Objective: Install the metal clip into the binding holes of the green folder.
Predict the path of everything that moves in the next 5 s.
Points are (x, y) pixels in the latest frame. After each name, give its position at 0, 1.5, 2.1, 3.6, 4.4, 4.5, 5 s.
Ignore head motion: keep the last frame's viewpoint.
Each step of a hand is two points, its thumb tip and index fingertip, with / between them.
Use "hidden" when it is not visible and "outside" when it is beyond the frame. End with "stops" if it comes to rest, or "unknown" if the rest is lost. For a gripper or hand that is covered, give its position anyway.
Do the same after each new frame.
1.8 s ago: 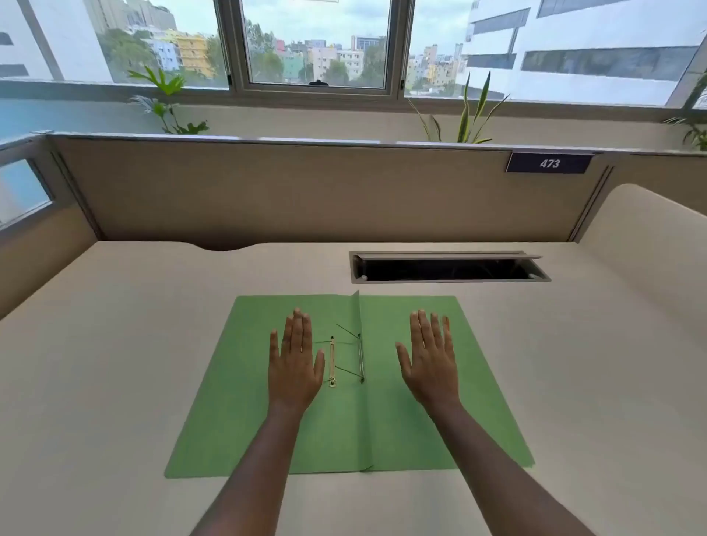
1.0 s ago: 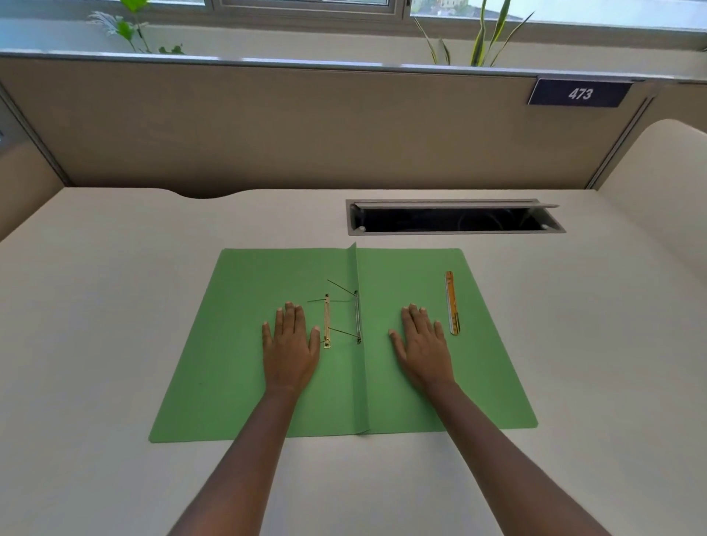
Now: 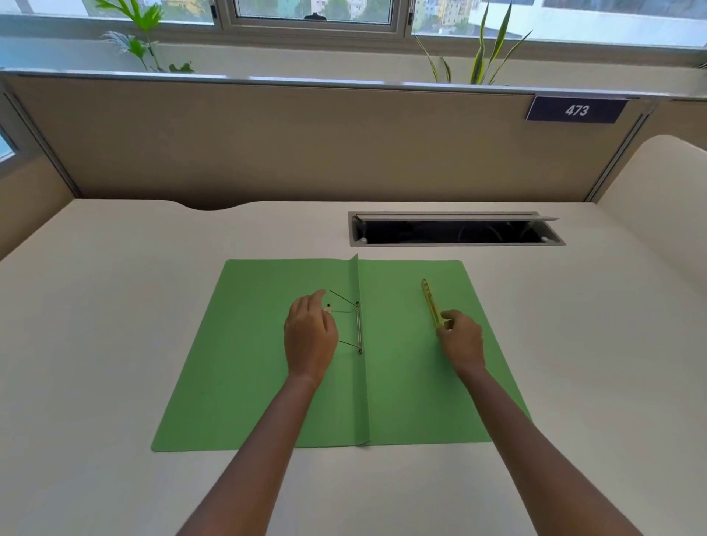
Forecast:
gold metal clip bar: (434, 308) (356, 312) (354, 314) (357, 316) (359, 325) (361, 329) (365, 335)
left hand: (320, 309)/(319, 289) (337, 291)/(354, 291) (341, 290)/(355, 288) (355, 335)/(360, 335) (349, 331)/(348, 311) (356, 331)/(360, 311) (364, 340)/(372, 330)
right hand: (447, 328)/(444, 314) (361, 319)/(357, 320) (357, 318)/(355, 319) (356, 313)/(357, 321) (359, 331)/(360, 334) (359, 333)/(364, 337) (374, 311)/(372, 306)

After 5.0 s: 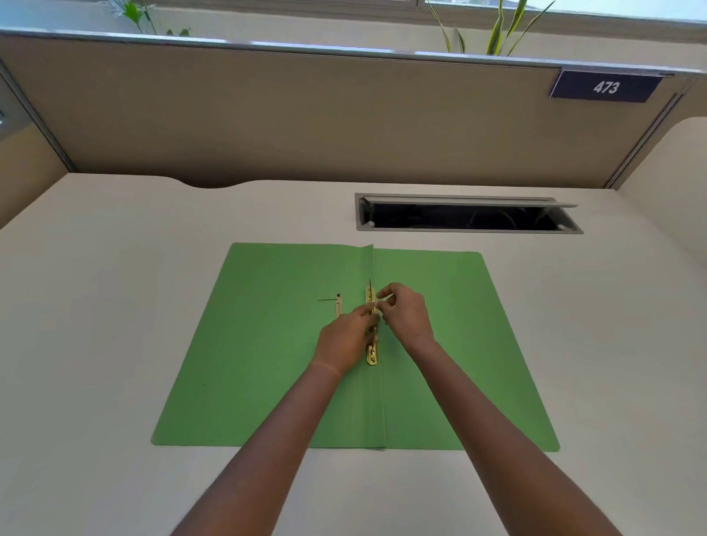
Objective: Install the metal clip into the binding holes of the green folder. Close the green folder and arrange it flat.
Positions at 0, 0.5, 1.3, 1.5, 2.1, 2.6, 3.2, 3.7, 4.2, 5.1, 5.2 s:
left hand: (371, 329)/(379, 318) (367, 329)/(376, 318) (368, 329)/(378, 319) (367, 329)/(377, 319) (373, 333)/(379, 312) (374, 333)/(379, 312) (371, 332)/(380, 313) (368, 330)/(377, 312) (275, 324)/(256, 310) (200, 324)/(184, 329) (190, 308)/(179, 309)
right hand: (381, 300)/(379, 294) (375, 292)/(379, 290) (377, 284)/(376, 284) (393, 292)/(389, 286) (377, 346)/(375, 342) (384, 396)/(381, 382) (371, 424)/(364, 402) (382, 404)/(387, 395) (420, 362)/(438, 335) (434, 373)/(440, 336) (436, 375)/(442, 335)

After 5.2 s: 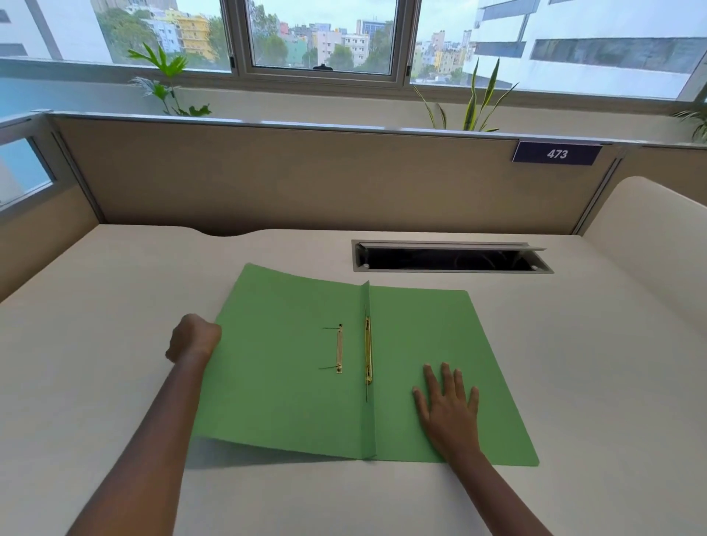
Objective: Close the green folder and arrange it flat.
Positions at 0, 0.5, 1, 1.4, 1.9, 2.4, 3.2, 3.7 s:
green paper folder: (362, 367) (387, 356) (450, 353) (441, 369) (437, 340) (389, 295) (317, 264) (302, 262)
left hand: (208, 337)/(196, 339) (328, 237)/(346, 247) (393, 359)/(382, 354) (384, 374)/(373, 372) (375, 335)/(385, 332) (328, 314)/(334, 308) (263, 297)/(259, 295) (247, 292)/(241, 290)
right hand: (423, 391)/(430, 361) (441, 328)/(434, 326) (517, 302)/(504, 319) (487, 397)/(506, 384) (493, 372)/(507, 364) (461, 336)/(458, 330) (363, 290)/(370, 289) (340, 287)/(352, 288)

